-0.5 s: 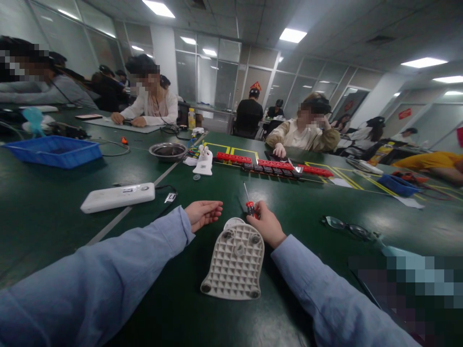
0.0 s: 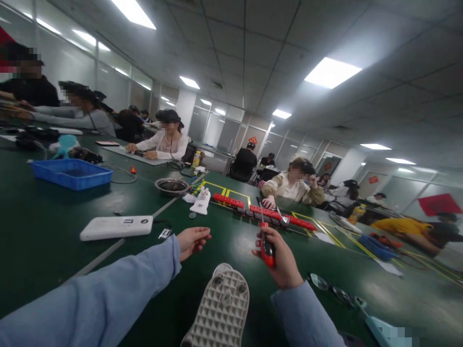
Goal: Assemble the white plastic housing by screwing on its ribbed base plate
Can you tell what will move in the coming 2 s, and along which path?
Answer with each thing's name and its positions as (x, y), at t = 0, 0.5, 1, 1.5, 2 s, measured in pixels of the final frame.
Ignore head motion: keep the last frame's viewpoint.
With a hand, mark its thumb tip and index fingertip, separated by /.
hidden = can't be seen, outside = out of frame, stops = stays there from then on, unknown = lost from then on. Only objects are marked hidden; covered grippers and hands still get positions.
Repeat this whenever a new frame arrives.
red and black screwdriver: (265, 241) (332, 220) (356, 252) (351, 254) (348, 251)
left hand: (212, 232)/(210, 231) (245, 214)/(250, 204) (253, 243)/(259, 209) (256, 248)/(258, 212) (255, 244)/(256, 213)
right hand: (269, 237)/(264, 230) (346, 221)/(333, 218) (366, 239)/(351, 242) stops

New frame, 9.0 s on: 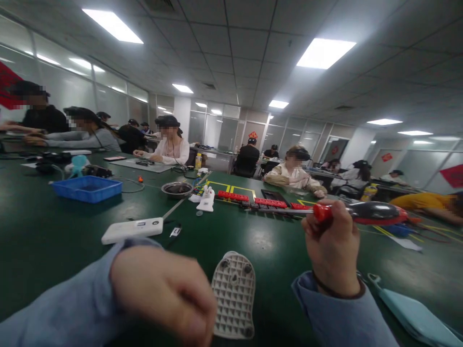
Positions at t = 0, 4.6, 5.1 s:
white plastic clip housing with ribbed base: (234, 295) (238, 279) (237, 275)

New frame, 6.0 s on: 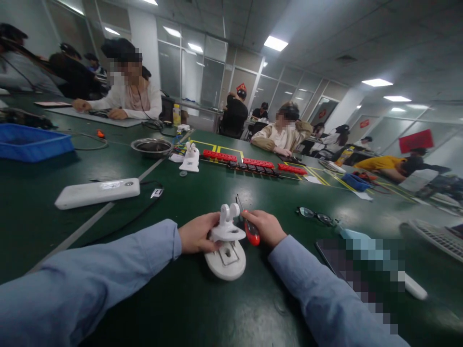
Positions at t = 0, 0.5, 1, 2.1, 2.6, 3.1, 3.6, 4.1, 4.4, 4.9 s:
white plastic clip housing with ribbed base: (226, 251) (224, 250) (224, 248) (227, 216) (227, 197) (247, 188) (218, 246) (216, 261) stops
small white forked hinge piece: (229, 213) (231, 220) (256, 187) (266, 208) stops
round metal washer: hidden hidden hidden hidden hidden (210, 222) (194, 202) (213, 204) (218, 210) (225, 206)
left hand: (223, 246)/(234, 223) (217, 247)/(233, 232) (214, 248)/(234, 221) (220, 202)/(213, 173) (212, 200)/(223, 194) (210, 209)/(218, 215) (192, 194)/(198, 196) (207, 196)/(216, 196) (215, 204)/(224, 203) (219, 209)/(224, 203)
right hand: (250, 223)/(241, 216) (233, 198)/(222, 205) (248, 174)/(248, 192) (229, 192)/(227, 194) (234, 184)/(240, 176) (257, 174)/(260, 172) (219, 218)/(219, 215) (212, 212)/(212, 201) (216, 212)/(216, 206) (221, 209)/(215, 200)

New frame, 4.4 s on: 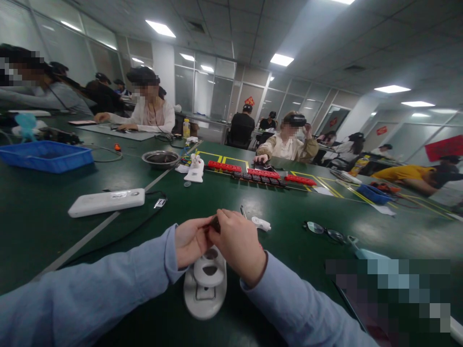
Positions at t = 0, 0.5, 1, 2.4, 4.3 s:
white plastic clip housing with ribbed base: (206, 280) (206, 280) (206, 280) (216, 264) (217, 303)
small white forked hinge piece: (260, 224) (260, 224) (260, 224) (230, 223) hidden
left hand: (213, 217)/(221, 216) (217, 223)/(222, 216) (209, 214)/(216, 217) (205, 259)/(216, 231) (191, 235)/(224, 252)
right hand: (213, 226)/(214, 219) (217, 223)/(213, 212) (206, 229)/(202, 206) (217, 231)/(222, 221) (198, 268)/(206, 265)

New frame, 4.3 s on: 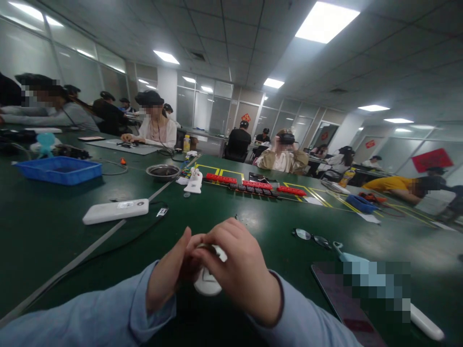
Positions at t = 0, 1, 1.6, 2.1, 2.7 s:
white plastic clip housing with ribbed base: (210, 274) (213, 230) (214, 232) (213, 260) (213, 260)
red and black screwdriver: (239, 229) (239, 229) (239, 229) (239, 229) (246, 210)
left hand: (192, 230)/(217, 248) (214, 230)/(209, 236) (211, 227)/(208, 236) unknown
right hand: (197, 249)/(203, 249) (220, 228)/(217, 226) (223, 228)/(220, 215) (227, 233)/(230, 227) (248, 207)/(242, 200)

